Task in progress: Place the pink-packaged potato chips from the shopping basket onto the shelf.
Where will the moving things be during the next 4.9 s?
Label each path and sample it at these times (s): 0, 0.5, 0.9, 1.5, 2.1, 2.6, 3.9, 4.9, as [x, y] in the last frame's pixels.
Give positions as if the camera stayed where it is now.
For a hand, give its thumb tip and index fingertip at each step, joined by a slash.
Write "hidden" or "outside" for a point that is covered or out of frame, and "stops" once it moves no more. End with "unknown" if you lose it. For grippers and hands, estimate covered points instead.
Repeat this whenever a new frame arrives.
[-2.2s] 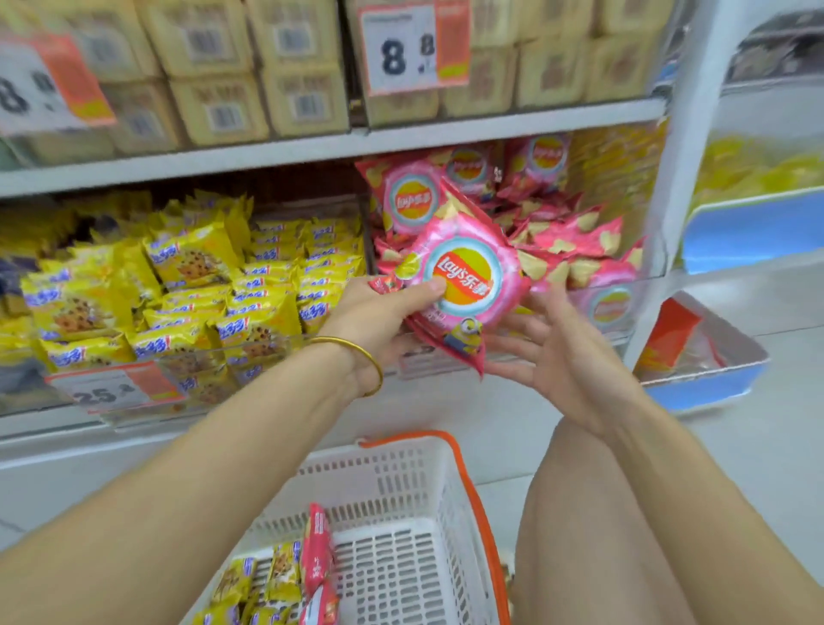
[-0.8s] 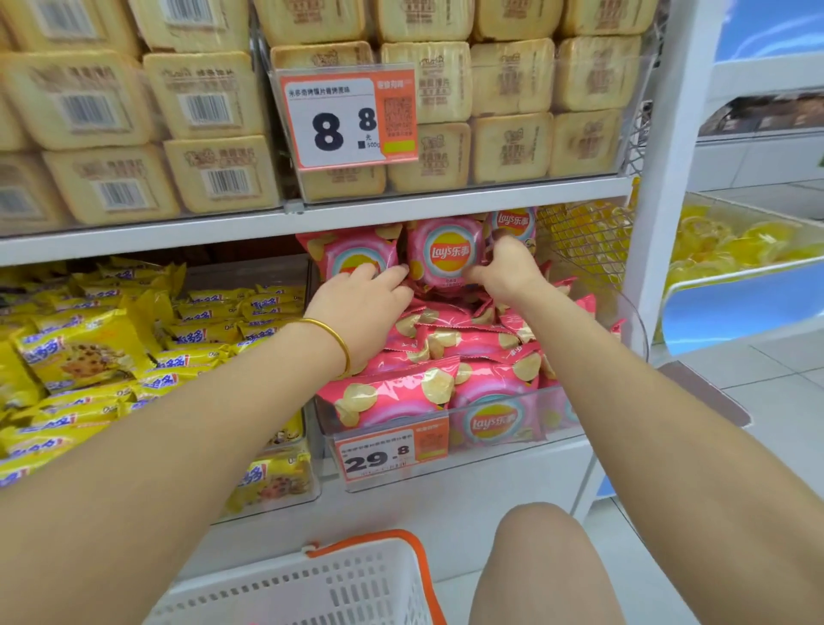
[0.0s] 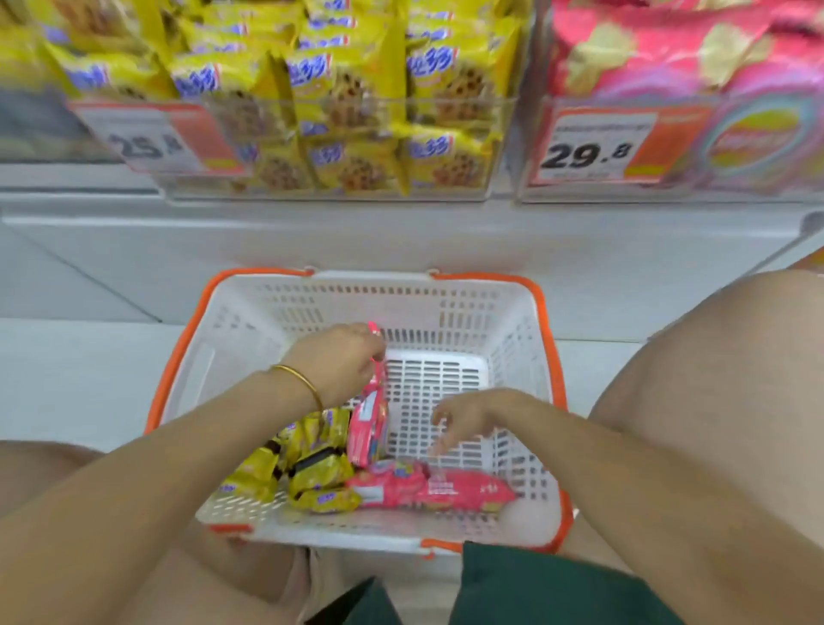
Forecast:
pink Lay's chip bag: [463, 490] [473, 442] [487, 363] outside outside outside hidden hidden
pink Lay's chip bag: [368, 423] [368, 423] [368, 423] [368, 423] [368, 423] [368, 423] [368, 423] [403, 390]
left hand: [374, 355]/[386, 347] [395, 371]/[404, 355] [467, 378]/[456, 335] outside outside outside [343, 353]/[352, 347] [400, 424]/[387, 354]
right hand: [429, 450]/[435, 418] [459, 429]/[457, 418] [486, 321]/[476, 317] outside outside outside [424, 403]/[407, 400] [413, 355]/[412, 357]

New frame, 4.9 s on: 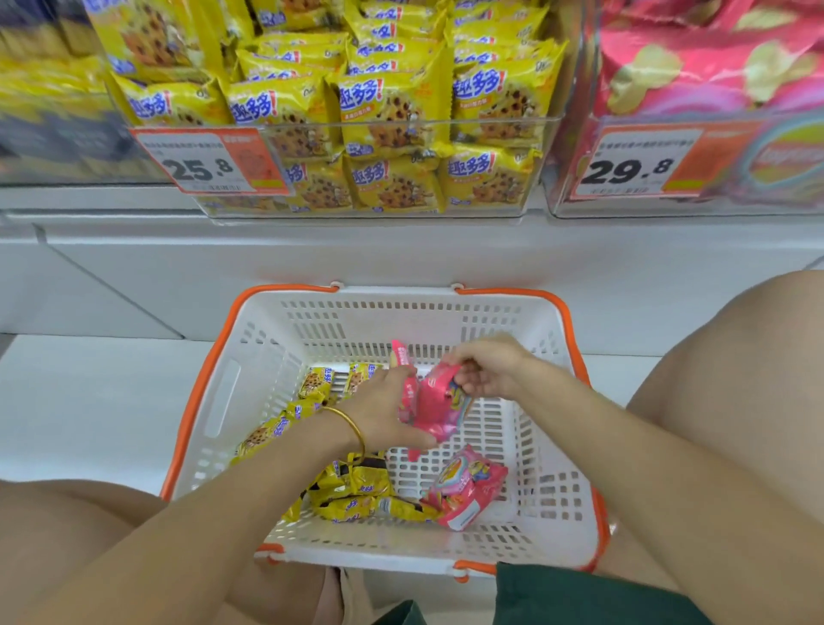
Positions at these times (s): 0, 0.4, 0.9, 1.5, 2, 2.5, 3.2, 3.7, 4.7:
pink Lay's chip bag: [438, 402] [474, 347] [638, 173] outside outside outside stops
pink Lay's chip bag: [402, 361] [402, 361] [402, 361] [402, 361] [402, 361] [402, 361] [409, 379] [418, 398] outside
left hand: [435, 436]/[419, 365] [487, 347]/[474, 320] [587, 152]/[548, 184] outside outside outside [376, 361]/[386, 349] [374, 357]/[378, 334] outside
right hand: [445, 367]/[445, 369] [531, 265]/[520, 230] [639, 173]/[657, 138] outside outside outside [415, 411]/[405, 373] [442, 395]/[445, 384] outside

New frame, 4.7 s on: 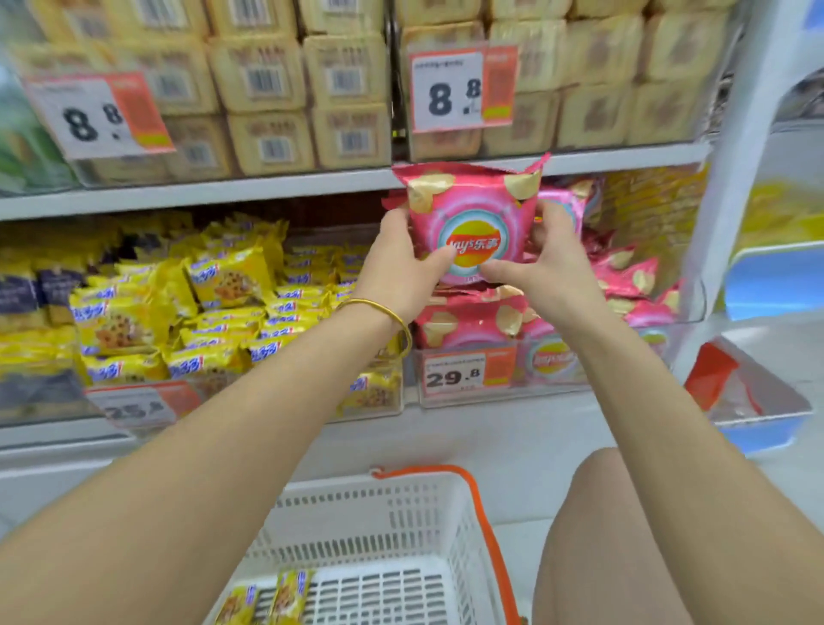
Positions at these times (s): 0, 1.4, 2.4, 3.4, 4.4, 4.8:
pink Lay's chip bag: [471, 225] hidden [455, 250] stops
pink Lay's chip bag: hidden outside [468, 425] [567, 236] hidden hidden
yellow cookie packet: [290, 597] [290, 597] [290, 597] [290, 597] [290, 597] [291, 580]
left hand: [453, 245]/[424, 218] [332, 556]/[339, 544] [457, 414]/[438, 379] [492, 347]/[421, 239] [226, 583]/[234, 541] [205, 608]/[217, 574]
right hand: [475, 270]/[508, 216] outside [475, 442]/[479, 405] [566, 258]/[588, 228] [315, 581]/[305, 562] [304, 618]/[263, 590]

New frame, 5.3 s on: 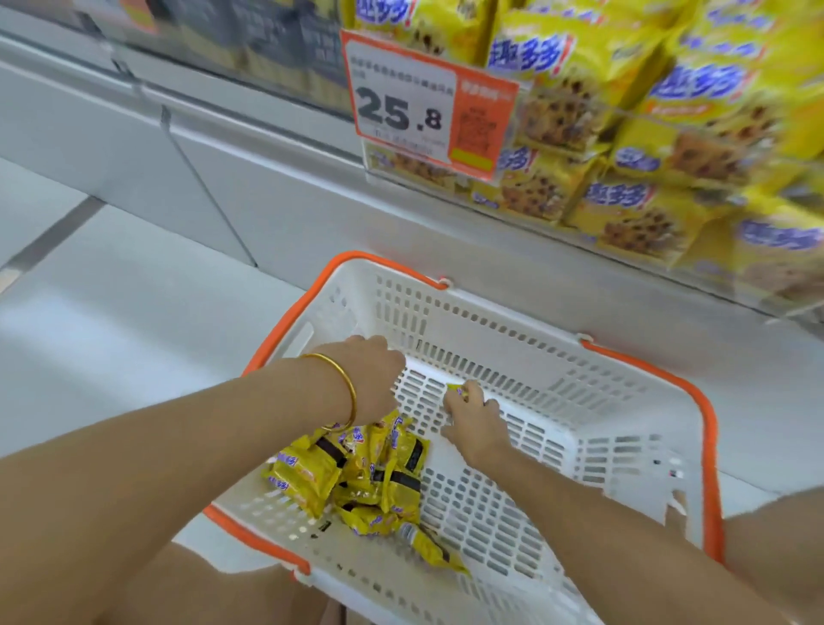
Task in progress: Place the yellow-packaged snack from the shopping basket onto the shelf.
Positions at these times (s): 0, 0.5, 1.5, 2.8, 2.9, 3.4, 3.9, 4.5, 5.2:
yellow cookie packet: [458, 393] [596, 326] outside hidden hidden outside hidden hidden hidden
yellow cookie packet: hidden hidden hidden [434, 472] [452, 441] [576, 283] outside outside outside
left hand: [397, 389]/[395, 364] [590, 293]/[559, 312] [504, 23]/outside [390, 355]/[404, 318] [403, 362]/[417, 327] [609, 250]/[577, 229] outside outside [412, 272]/[428, 256]
right hand: [446, 422]/[450, 408] [583, 395]/[629, 299] outside [457, 472]/[447, 450] [478, 450]/[463, 414] [655, 273]/[658, 247] outside outside [423, 372]/[407, 359]

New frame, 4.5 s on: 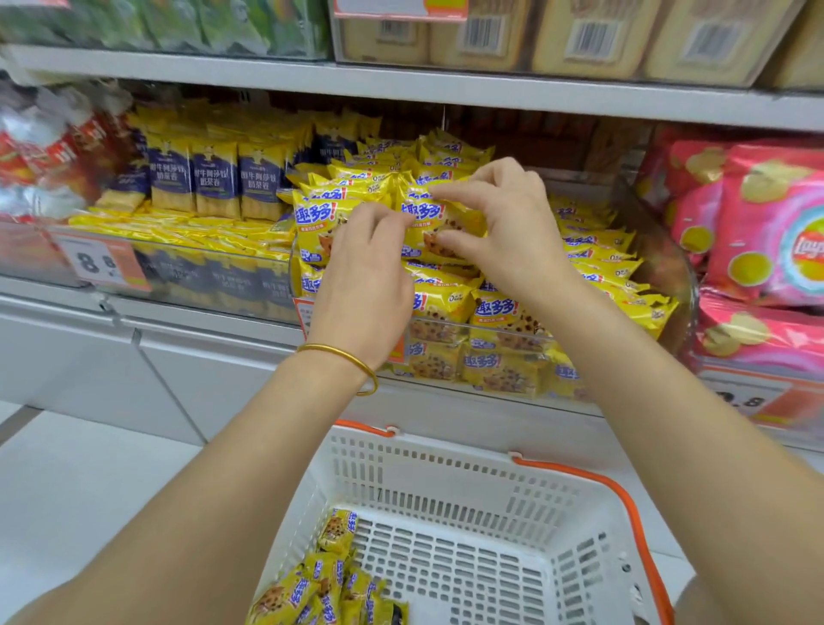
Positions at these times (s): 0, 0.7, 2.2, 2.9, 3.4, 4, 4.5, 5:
yellow cookie packet: hidden hidden [407, 532] [435, 234] [436, 239] stops
left hand: [389, 261]/[407, 212] [357, 440]/[367, 423] [427, 498]/[413, 463] [402, 264]/[408, 227] [386, 279]/[412, 246] [385, 289]/[409, 229] [384, 303]/[409, 243] [430, 453]/[447, 425]
right hand: [434, 224]/[429, 178] [383, 522]/[367, 512] [420, 501]/[421, 494] [435, 235]/[442, 189] [456, 248]/[461, 185] [450, 233]/[445, 209] [465, 242]/[461, 201] [457, 462]/[438, 454]

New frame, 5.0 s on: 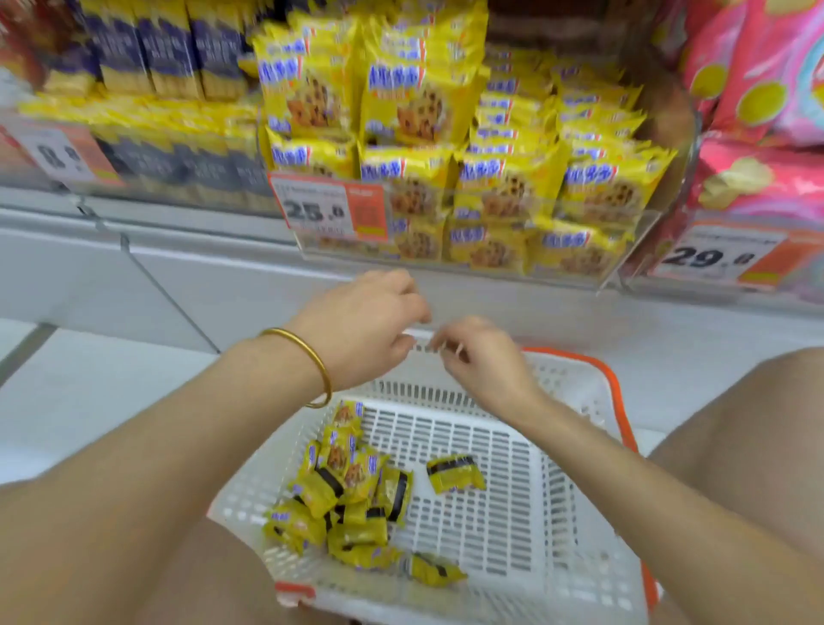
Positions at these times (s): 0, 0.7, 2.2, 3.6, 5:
yellow cookie packet: [455, 473] [447, 458] [517, 5] hidden outside
yellow cookie packet: [363, 473] [363, 473] [363, 473] [363, 473] [531, 183]
left hand: [416, 328]/[433, 306] [407, 406]/[420, 388] [468, 120]/[476, 70] [338, 379]/[331, 382] [513, 130]/[497, 83]
right hand: [447, 344]/[429, 339] [455, 473]/[441, 463] [523, 3]/outside [381, 457]/[394, 429] [536, 188]/[563, 135]

